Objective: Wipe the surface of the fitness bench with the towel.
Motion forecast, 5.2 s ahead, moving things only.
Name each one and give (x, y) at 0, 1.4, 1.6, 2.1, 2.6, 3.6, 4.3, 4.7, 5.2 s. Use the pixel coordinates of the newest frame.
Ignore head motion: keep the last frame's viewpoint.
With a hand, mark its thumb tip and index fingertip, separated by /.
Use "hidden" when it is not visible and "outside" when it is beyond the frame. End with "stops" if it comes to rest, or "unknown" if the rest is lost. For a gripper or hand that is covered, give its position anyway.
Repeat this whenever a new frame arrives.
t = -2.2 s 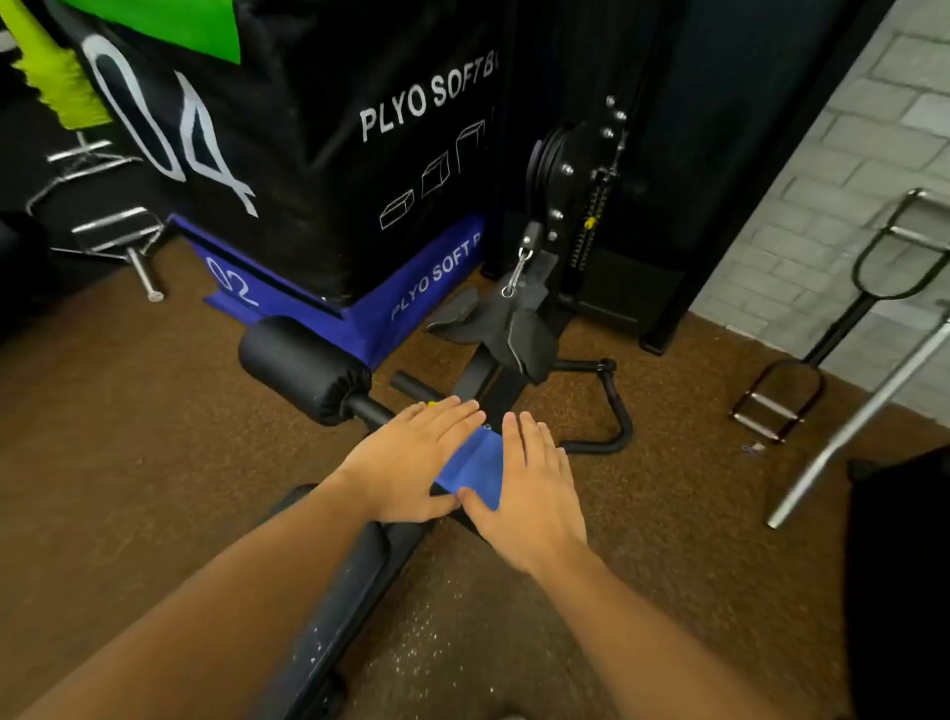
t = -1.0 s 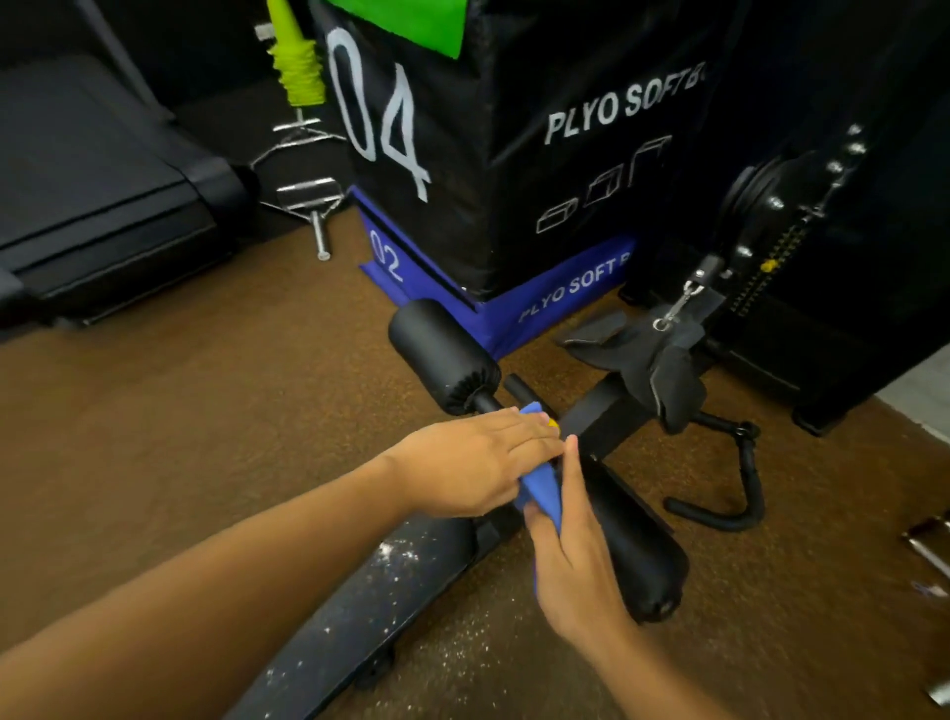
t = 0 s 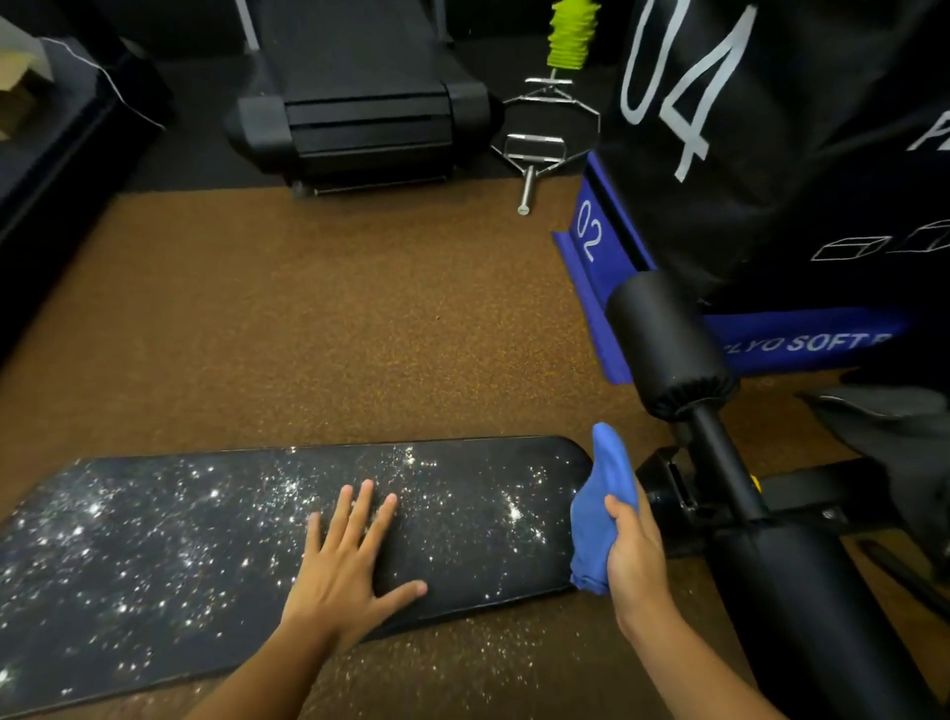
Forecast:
blue towel: (601, 509) (558, 489) (534, 474) (551, 514) (563, 470) (524, 485) (518, 507) (476, 493) (501, 507)
left hand: (424, 578)/(388, 495) (420, 543)/(384, 474) (408, 532)/(381, 474) (402, 532)/(375, 476) (404, 529)/(375, 474) (380, 520)/(354, 466) (355, 524)/(334, 473) (355, 535)/(329, 478) (360, 538)/(330, 476)
right hand: (604, 494)/(608, 465) (529, 480)/(556, 446) (503, 466)/(528, 431) (527, 517)/(551, 478) (541, 452)/(562, 425) (493, 475)/(520, 437) (492, 507)/(512, 466) (442, 487)/(466, 447) (475, 504)/(497, 465)

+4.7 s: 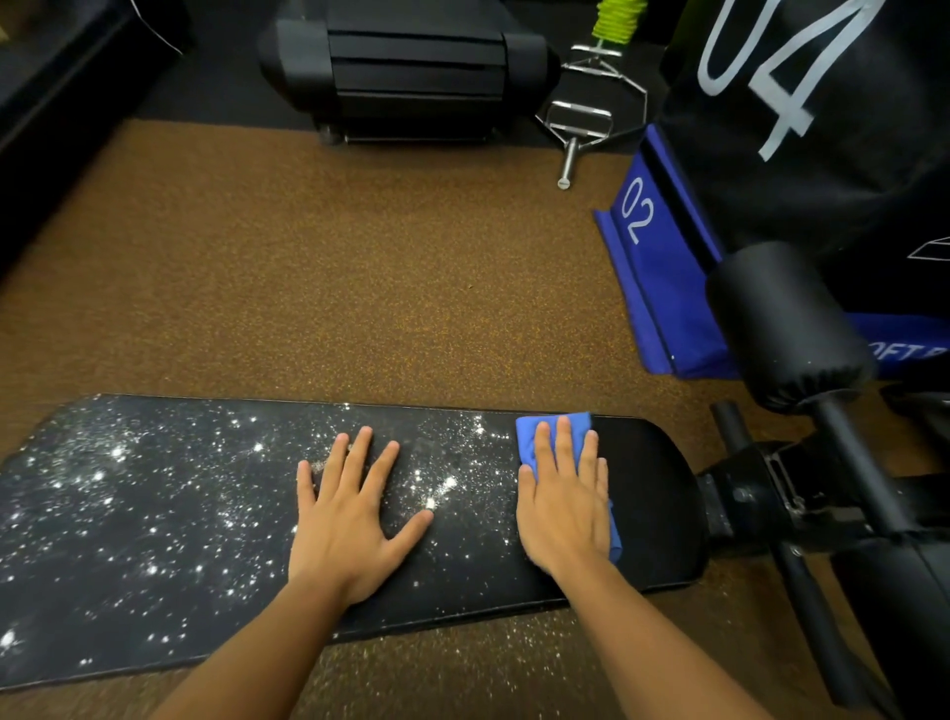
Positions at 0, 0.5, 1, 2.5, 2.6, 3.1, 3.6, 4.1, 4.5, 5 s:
blue towel: (563, 472) (588, 490) (522, 472) (535, 471) (534, 473) (507, 510) (525, 470) (495, 522) (510, 467) (463, 509)
left hand: (426, 507)/(392, 439) (432, 511)/(393, 438) (432, 510)/(394, 438) (417, 503)/(393, 438) (417, 504)/(392, 440) (410, 506)/(392, 440) (403, 501)/(391, 438) (390, 504)/(383, 441) (366, 515)/(352, 451) (363, 519)/(353, 452)
right hand: (526, 462)/(549, 420) (561, 484)/(579, 443) (492, 468)/(503, 425) (503, 459)/(531, 417) (500, 461)/(528, 419) (474, 529)/(488, 480) (489, 457)/(517, 415) (466, 540)/(474, 478) (475, 453)/(502, 412) (428, 527)/(442, 479)

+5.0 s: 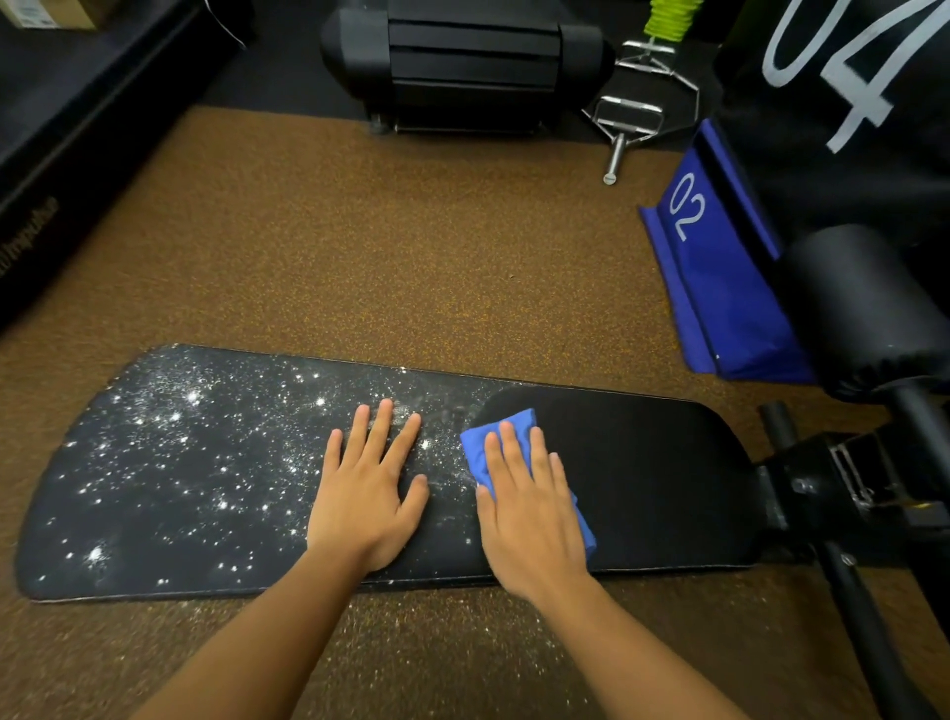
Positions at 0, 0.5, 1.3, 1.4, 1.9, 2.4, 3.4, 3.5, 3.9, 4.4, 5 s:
blue towel: (517, 474) (552, 442) (513, 492) (504, 478) (500, 468) (509, 456) (511, 482) (523, 466) (509, 411) (521, 499) (479, 504)
left hand: (421, 473)/(412, 410) (421, 470)/(412, 408) (504, 473)/(490, 432) (546, 486)/(529, 430) (560, 488)/(513, 427) (545, 473)/(529, 423) (544, 511)/(533, 457) (557, 486)/(545, 439) (535, 409)/(527, 364) (561, 528)/(539, 473) (510, 534)/(494, 479)
right hand: (483, 487)/(496, 444) (516, 427)/(545, 388) (575, 457)/(575, 420) (595, 461)/(607, 418) (604, 475)/(630, 424) stops

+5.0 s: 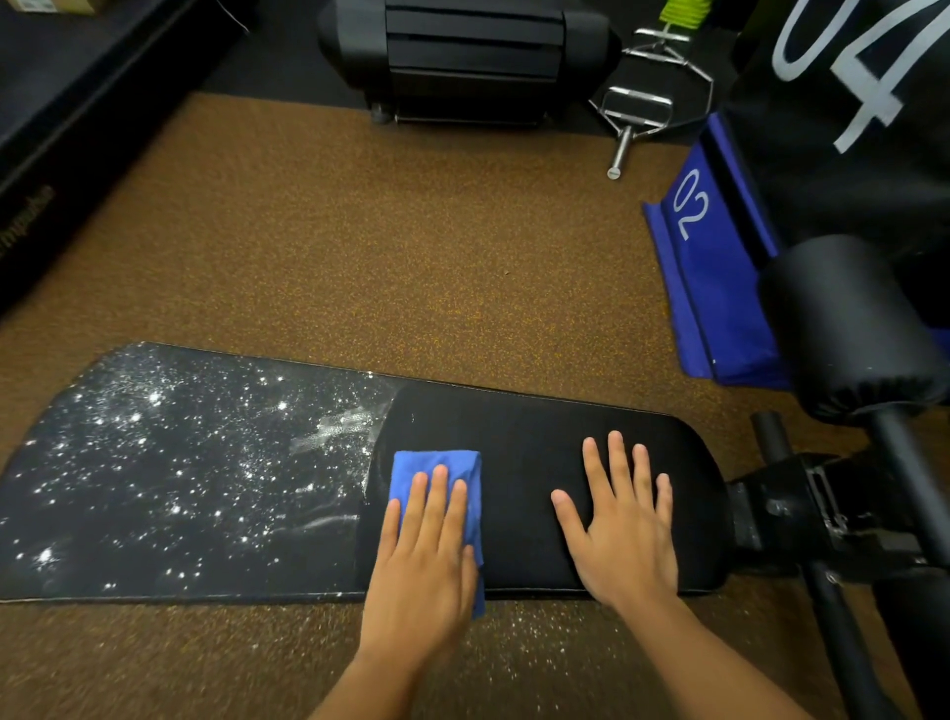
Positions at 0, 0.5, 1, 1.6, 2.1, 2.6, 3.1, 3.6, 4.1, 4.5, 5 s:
blue towel: (435, 517) (466, 482) (422, 468) (418, 483) (383, 506) (408, 457) (319, 503) (386, 447) (321, 425) (355, 417) (261, 474)
left hand: (464, 549)/(453, 491) (501, 493)/(491, 441) (450, 473)/(441, 422) (460, 483)/(449, 427) (418, 516)/(408, 454) (439, 460)/(439, 405) (357, 515)/(350, 452) (416, 456)/(426, 399) (357, 431)/(352, 387) (380, 418)/(393, 369) (293, 483)/(292, 429)
right hand: (564, 489)/(596, 439) (562, 488)/(595, 441) (564, 490)/(595, 439) (534, 479)/(558, 426) (534, 482)/(558, 427) (529, 477)/(556, 423) (489, 466)/(517, 414) (483, 463)/(510, 411) (483, 463)/(510, 411) (481, 459)/(508, 407) (467, 460)/(494, 411)

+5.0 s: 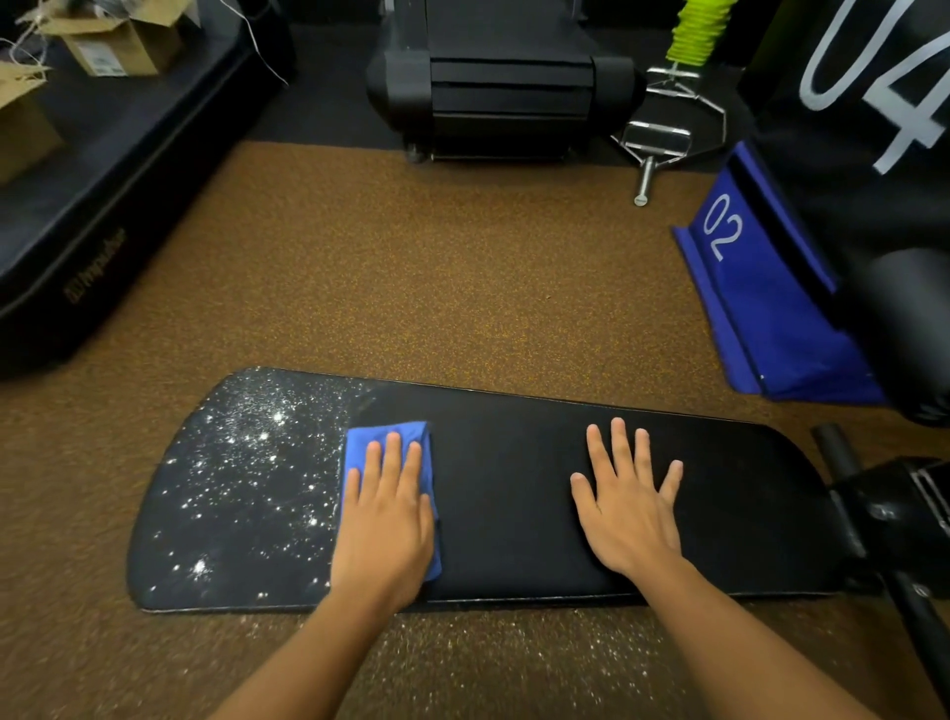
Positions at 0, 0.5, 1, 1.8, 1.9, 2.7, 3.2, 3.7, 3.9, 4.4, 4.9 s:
blue towel: (389, 487) (378, 485) (420, 491) (389, 492) (390, 492) (380, 484) (385, 462) (382, 416) (355, 424) (366, 418) (349, 465)
left hand: (423, 494)/(410, 444) (407, 486)/(398, 438) (453, 500)/(450, 451) (427, 499)/(412, 448) (426, 501)/(412, 450) (225, 481)/(192, 438) (164, 488)/(166, 447) (181, 458)/(184, 415) (196, 446)/(199, 405) (219, 441)/(218, 395) (211, 445)/(216, 394)
right hand: (579, 470)/(598, 422) (497, 477)/(517, 426) (504, 485)/(524, 431) (504, 487)/(522, 432) (504, 488)/(522, 431) (305, 524)/(361, 443) (345, 467)/(382, 416) (349, 410)/(367, 368) (316, 434)/(335, 390) (331, 412)/(354, 371) (315, 490)/(339, 447)

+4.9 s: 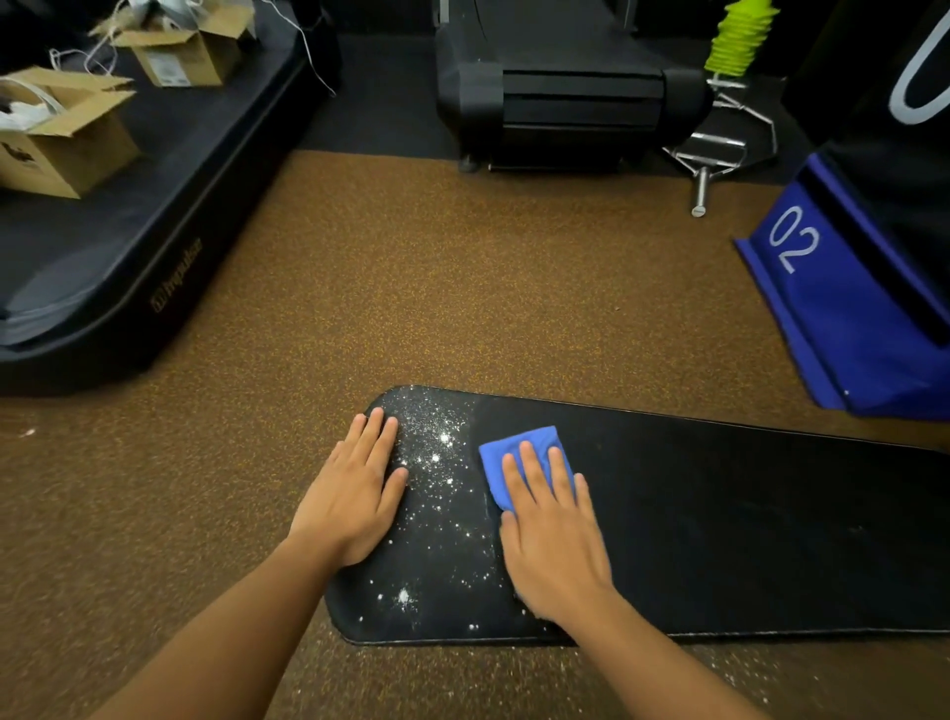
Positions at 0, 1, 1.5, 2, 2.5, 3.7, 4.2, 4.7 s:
blue towel: (533, 488) (539, 488) (478, 545) (495, 450) (475, 465) (430, 418) (426, 417) (434, 437)
left hand: (404, 467)/(389, 413) (386, 460)/(372, 414) (374, 461)/(365, 415) (369, 458)/(362, 412) (380, 455)/(369, 405) (336, 445)/(332, 405) stops
right hand: (508, 515)/(512, 469) (506, 496)/(525, 449) (451, 590)/(460, 523) (462, 443)/(488, 397) (447, 479)/(460, 423) (397, 415)/(402, 374) (391, 406)/(402, 368) (401, 432)/(412, 391)

